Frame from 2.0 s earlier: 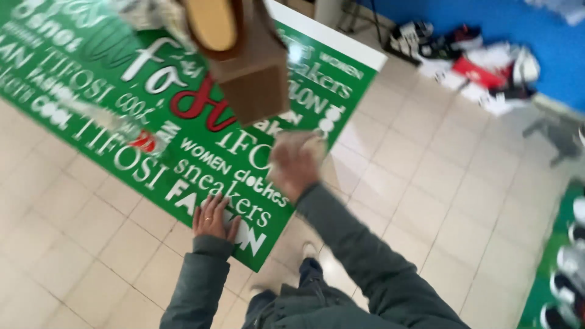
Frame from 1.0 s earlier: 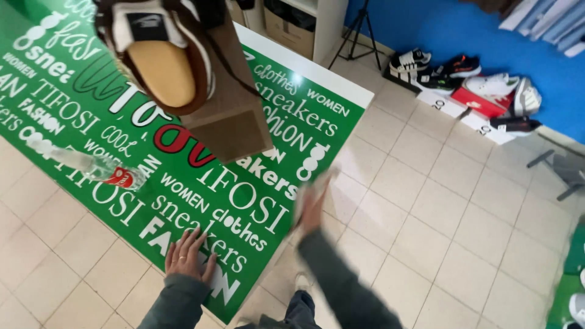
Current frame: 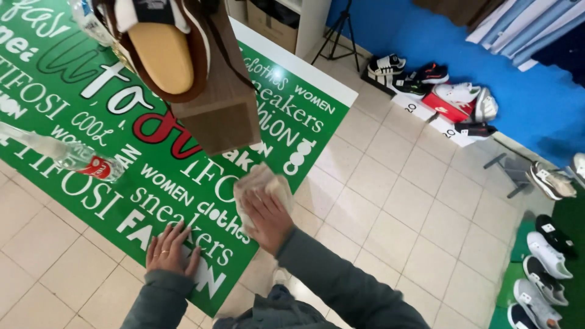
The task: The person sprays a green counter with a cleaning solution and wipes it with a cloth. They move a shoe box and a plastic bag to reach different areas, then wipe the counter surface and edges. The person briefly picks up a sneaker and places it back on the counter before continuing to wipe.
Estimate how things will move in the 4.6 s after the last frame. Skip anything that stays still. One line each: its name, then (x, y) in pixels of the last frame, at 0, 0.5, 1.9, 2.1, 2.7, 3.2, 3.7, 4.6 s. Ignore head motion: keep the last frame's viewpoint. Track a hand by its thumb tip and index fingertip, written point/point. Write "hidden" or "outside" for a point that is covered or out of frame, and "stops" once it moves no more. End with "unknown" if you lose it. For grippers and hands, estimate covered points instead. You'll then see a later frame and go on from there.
beige cleaning cloth: (262, 194) (294, 73) outside outside (178, 282) (165, 265) (147, 253) (229, 266)
left hand: (198, 250)/(188, 228) (194, 245)/(182, 224) outside outside (187, 288)/(182, 281) (189, 266)/(170, 253) (174, 250)/(150, 244) (250, 269)/(232, 261)
right hand: (267, 201)/(267, 179) (270, 82)/(278, 62) outside/(197, 325) outside (209, 256)/(202, 241) (204, 274)/(194, 257) (197, 283)/(185, 264) (189, 309)/(184, 278)

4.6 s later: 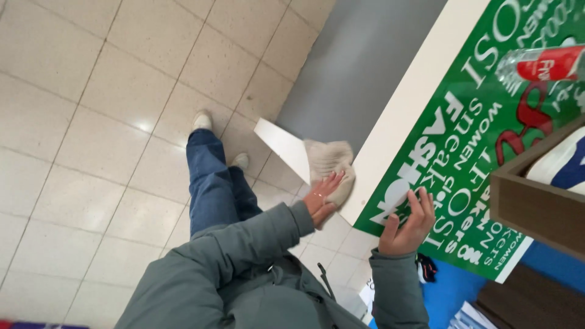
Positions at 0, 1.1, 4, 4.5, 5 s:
beige cleaning cloth: (330, 168) (378, 134) outside outside (416, 85)
left hand: (334, 195)/(337, 172) (381, 170)/(396, 143) outside outside (412, 132)/(424, 80)

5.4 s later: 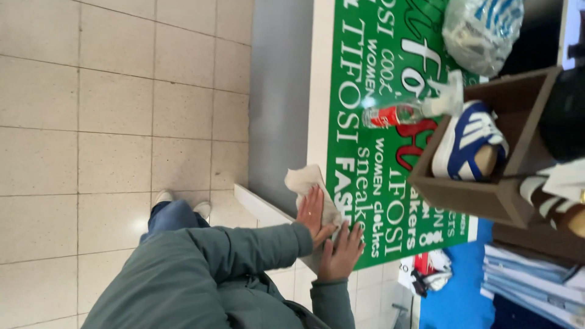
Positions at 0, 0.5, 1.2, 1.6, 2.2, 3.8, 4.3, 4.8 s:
beige cleaning cloth: (311, 190) (309, 117) (313, 147) (334, 212) (333, 260) (296, 223) (253, 198) (313, 234)
left hand: (333, 226)/(321, 190) (331, 144)/(317, 118) (346, 183)/(340, 154) (351, 252)/(357, 226) (341, 286)/(343, 271) (310, 247)/(300, 224) (267, 193)/(258, 188) (326, 285)/(325, 254)
right hand: (328, 239)/(348, 222) (331, 243)/(345, 227) (374, 241)/(383, 228) stops

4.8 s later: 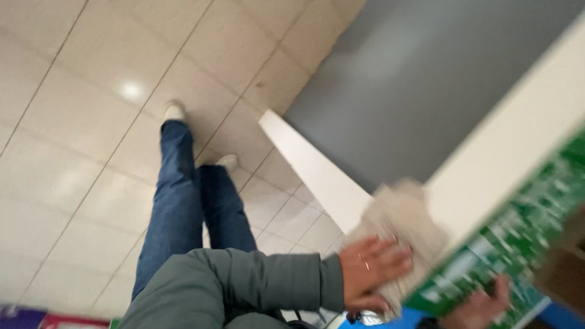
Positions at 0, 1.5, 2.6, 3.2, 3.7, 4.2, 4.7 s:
beige cleaning cloth: (400, 233) (456, 221) (491, 285) (522, 294) (524, 279) (492, 281) (526, 288)
left hand: (380, 311)/(405, 270) (437, 274)/(476, 258) outside/(431, 328) outside/(515, 314) outside/(517, 311) outside/(502, 302) outside/(497, 305)

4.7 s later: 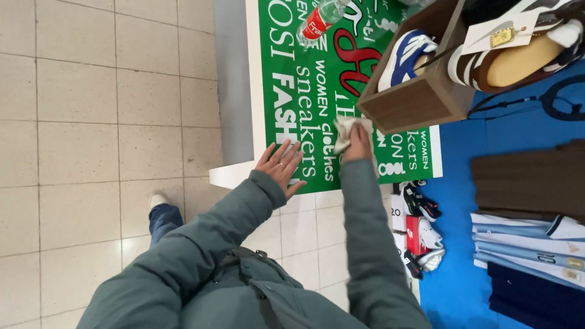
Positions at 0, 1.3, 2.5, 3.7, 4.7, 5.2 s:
beige cleaning cloth: (350, 133) (370, 165) (425, 122) (402, 153) (415, 112) (412, 111)
left hand: (302, 183)/(300, 150) (297, 181)/(306, 156) (273, 174)/(278, 155) (284, 174)/(291, 158) (282, 174)/(289, 158) (288, 175)/(297, 160)
right hand: (339, 133)/(336, 123) (360, 169)/(360, 159) (419, 121)/(423, 111) (403, 149)/(404, 140) (400, 105)/(405, 94) (402, 98)/(406, 89)

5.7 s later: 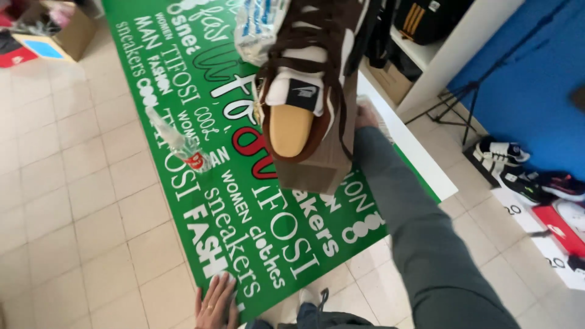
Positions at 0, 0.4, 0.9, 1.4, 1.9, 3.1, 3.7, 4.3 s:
beige cleaning cloth: (373, 114) (359, 120) (370, 122) (378, 183) (383, 223) outside outside outside
left hand: (231, 303)/(231, 284) (232, 300)/(230, 284) (228, 304)/(228, 286) (229, 307)/(230, 286) (232, 309)/(232, 288) outside outside outside
right hand: (353, 115)/(358, 107) (352, 117)/(352, 109) (349, 116)/(354, 109) (360, 188)/(354, 174) (372, 230)/(368, 223) outside outside outside

